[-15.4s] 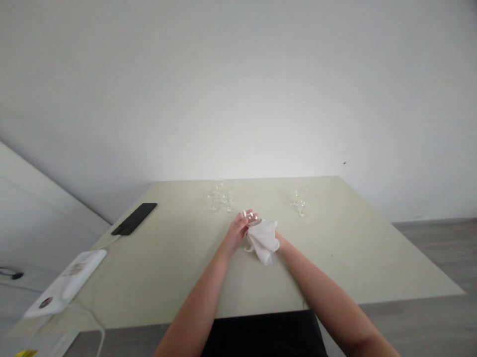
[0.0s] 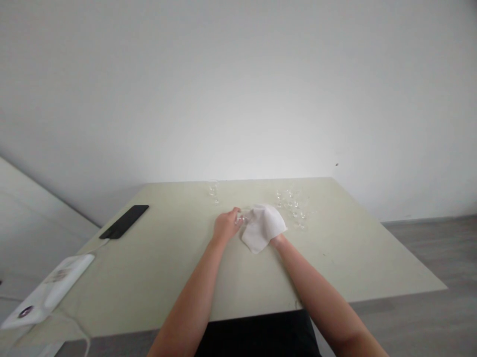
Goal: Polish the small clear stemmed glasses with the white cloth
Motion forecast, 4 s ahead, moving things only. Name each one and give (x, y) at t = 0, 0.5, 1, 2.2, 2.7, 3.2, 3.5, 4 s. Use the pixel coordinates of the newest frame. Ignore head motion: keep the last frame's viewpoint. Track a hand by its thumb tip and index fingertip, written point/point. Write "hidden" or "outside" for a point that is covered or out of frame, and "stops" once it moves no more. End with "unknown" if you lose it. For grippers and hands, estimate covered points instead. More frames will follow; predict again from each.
white cloth: (262, 227) (263, 236) (263, 236) (253, 231) (253, 225) (265, 240) (263, 241) (267, 225)
small clear stemmed glass: (241, 219) (249, 225) (250, 225) (247, 226) (246, 220) (252, 226) (251, 226) (244, 213)
left hand: (241, 219)/(240, 212) (248, 223)/(251, 219) (249, 223)/(251, 219) (246, 225)/(247, 224) (245, 221)/(243, 217) (249, 224)/(251, 224) (248, 225)/(251, 224) (250, 215)/(242, 209)
right hand: (262, 214)/(256, 213) (255, 220)/(253, 225) (255, 220)/(254, 222) (251, 233)/(250, 218) (256, 224)/(249, 211) (255, 231)/(257, 233) (256, 229)/(255, 233) (265, 215)/(261, 215)

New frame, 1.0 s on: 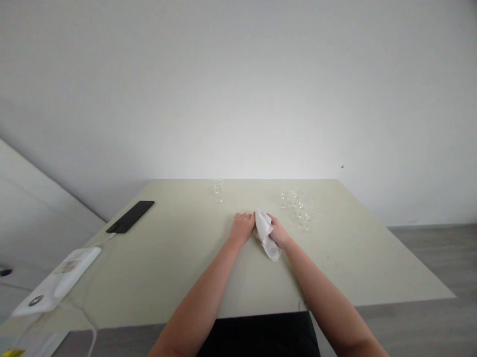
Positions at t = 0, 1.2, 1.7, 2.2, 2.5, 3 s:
white cloth: (266, 236) (256, 230) (257, 225) (268, 240) (266, 241) (270, 225)
small clear stemmed glass: (253, 224) (250, 225) (249, 220) (256, 226) (255, 225) (247, 212)
left hand: (252, 222)/(254, 219) (250, 224)/(251, 223) (248, 220)/(246, 216) (252, 224)/(255, 223) (252, 224)/(254, 223) (254, 215)/(246, 208)
right hand: (259, 220)/(258, 221) (255, 232)/(254, 218) (259, 224)/(253, 211) (258, 231)/(261, 233) (259, 228)/(259, 232) (269, 215)/(265, 215)

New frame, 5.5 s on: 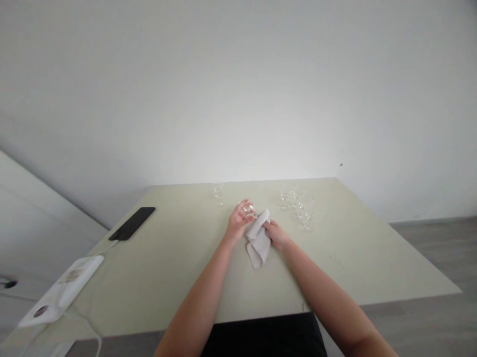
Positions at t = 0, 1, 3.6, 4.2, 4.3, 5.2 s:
white cloth: hidden (269, 272) (271, 240) (260, 233) (255, 230) (258, 240)
small clear stemmed glass: (248, 210) (283, 208) (288, 210) stops
small clear stemmed glass: (218, 194) (218, 194) (256, 226) (251, 225) (248, 226) (251, 222)
left hand: (253, 216)/(247, 200) (290, 217)/(284, 202) (253, 223)/(255, 220) (252, 225)/(253, 221) stops

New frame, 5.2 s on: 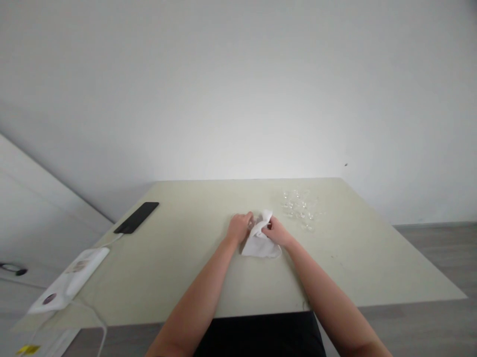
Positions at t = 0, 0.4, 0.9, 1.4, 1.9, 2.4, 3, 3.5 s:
white cloth: (260, 239) (267, 245) (266, 243) (266, 226) (261, 238) (260, 240) (266, 245) (264, 242)
small clear stemmed glass: (253, 220) (260, 229) (260, 228) (251, 212) (255, 214) (256, 212) (253, 215) (253, 214)
left hand: (255, 223)/(253, 222) (258, 225)/(256, 225) (256, 225)/(257, 225) (257, 216)/(254, 211) (258, 218)/(258, 210) (256, 214)/(259, 211) (245, 208)/(256, 211) (249, 208)/(255, 208)
right hand: (259, 228)/(258, 224) (262, 231)/(262, 235) (262, 228)/(259, 226) (263, 221)/(262, 216) (259, 226)/(256, 226) (255, 225)/(254, 223) (254, 228)/(251, 233) (257, 224)/(252, 226)

